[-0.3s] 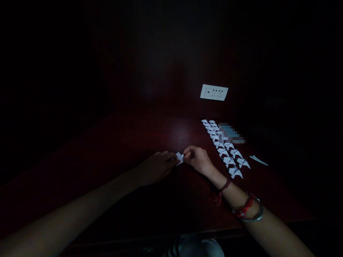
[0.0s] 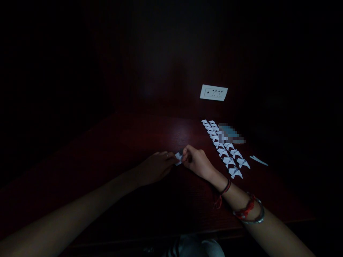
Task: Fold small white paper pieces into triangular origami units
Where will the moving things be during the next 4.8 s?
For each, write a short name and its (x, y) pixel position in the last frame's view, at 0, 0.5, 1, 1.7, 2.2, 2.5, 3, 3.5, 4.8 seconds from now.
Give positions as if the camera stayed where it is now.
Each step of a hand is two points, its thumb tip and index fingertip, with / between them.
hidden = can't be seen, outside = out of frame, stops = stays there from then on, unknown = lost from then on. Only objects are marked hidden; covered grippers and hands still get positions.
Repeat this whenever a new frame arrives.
left hand: (172, 167)/(180, 163) (170, 168)/(181, 163) (169, 167)/(181, 163) (168, 164)/(178, 157) (166, 159)/(176, 151) (165, 155)/(174, 150) (168, 164)/(175, 160) (169, 164)/(178, 162) (168, 167)/(180, 165)
right hand: (187, 162)/(183, 157) (186, 163)/(182, 160) (187, 164)/(181, 165) (187, 164)/(181, 164) (184, 161)/(181, 158) (184, 161)/(179, 159) (188, 157)/(182, 155) (182, 166)/(178, 162) (183, 157)/(182, 160)

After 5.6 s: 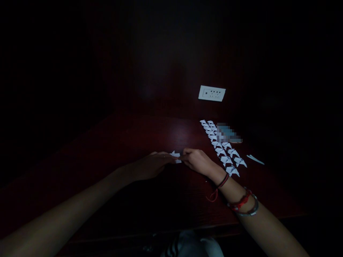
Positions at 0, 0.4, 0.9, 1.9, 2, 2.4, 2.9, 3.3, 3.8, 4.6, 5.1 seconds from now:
left hand: (163, 165)/(179, 162) (164, 166)/(178, 162) (164, 167)/(179, 161) (166, 168)/(179, 162) (166, 168)/(180, 162) (167, 167)/(180, 164) (165, 166)/(181, 163) (162, 168)/(179, 164) (163, 169)/(178, 163) (160, 160)/(173, 157) (172, 164)/(174, 158)
right hand: (185, 161)/(181, 162) (186, 161)/(181, 163) (187, 159)/(182, 160) (182, 158)/(181, 160) (182, 158)/(180, 160) (184, 159)/(180, 158) (183, 162)/(179, 157) (183, 163)/(178, 159) (185, 163)/(177, 165) (186, 161)/(179, 160) (180, 166)/(174, 161)

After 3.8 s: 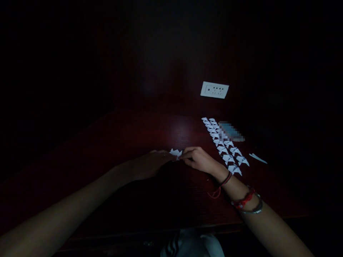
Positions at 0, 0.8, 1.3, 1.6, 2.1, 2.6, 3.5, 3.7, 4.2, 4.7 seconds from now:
left hand: (164, 165)/(179, 160) (161, 156)/(174, 153) (173, 161)/(175, 154) (171, 151)/(173, 148) (172, 157)/(177, 154) (173, 160)/(178, 161) (164, 164)/(179, 163) (164, 164)/(180, 162) (159, 162)/(177, 161) (156, 161)/(176, 160)
right hand: (186, 160)/(178, 161) (187, 158)/(180, 157) (181, 163)/(175, 157) (180, 158)/(173, 153) (181, 154)/(180, 143) (180, 163)/(178, 161) (181, 156)/(179, 159) (181, 155)/(178, 159) (181, 158)/(176, 158) (184, 160)/(179, 161)

